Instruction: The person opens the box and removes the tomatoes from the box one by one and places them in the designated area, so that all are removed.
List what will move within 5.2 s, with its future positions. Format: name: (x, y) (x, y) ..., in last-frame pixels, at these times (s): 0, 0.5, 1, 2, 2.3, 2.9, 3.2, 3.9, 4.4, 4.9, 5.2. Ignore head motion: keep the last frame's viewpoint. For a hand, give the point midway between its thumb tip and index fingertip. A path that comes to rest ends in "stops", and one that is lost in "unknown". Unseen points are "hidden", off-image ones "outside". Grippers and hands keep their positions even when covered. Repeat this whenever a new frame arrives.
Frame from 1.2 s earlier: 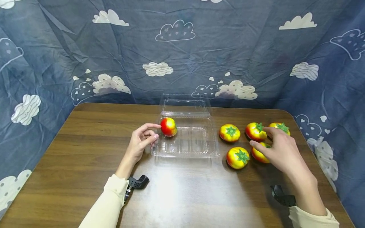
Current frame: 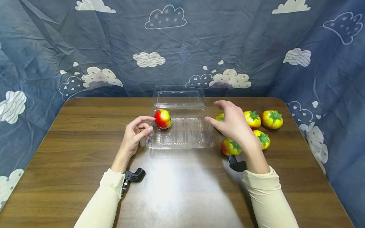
red and yellow tomato: (163, 118) (163, 118) (163, 118) (162, 118) (163, 119) (164, 118) (165, 118) (167, 116) (169, 115) (171, 115) (173, 115)
right hand: (215, 111) (187, 107) (177, 108) (168, 118) (170, 119) (169, 117) (169, 116) (171, 115) (170, 115) (173, 115) (176, 115)

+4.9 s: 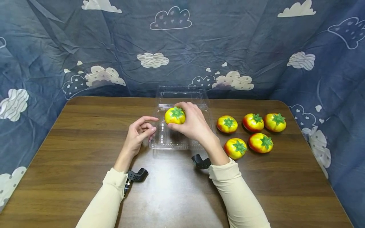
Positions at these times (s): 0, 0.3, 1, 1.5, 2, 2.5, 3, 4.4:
red and yellow tomato: (175, 117) (177, 116) (187, 116) (199, 113) (217, 119) (243, 121) (275, 125) hidden
right hand: (177, 116) (180, 116) (190, 115) (201, 113) (219, 118) (244, 118) (275, 120) unknown

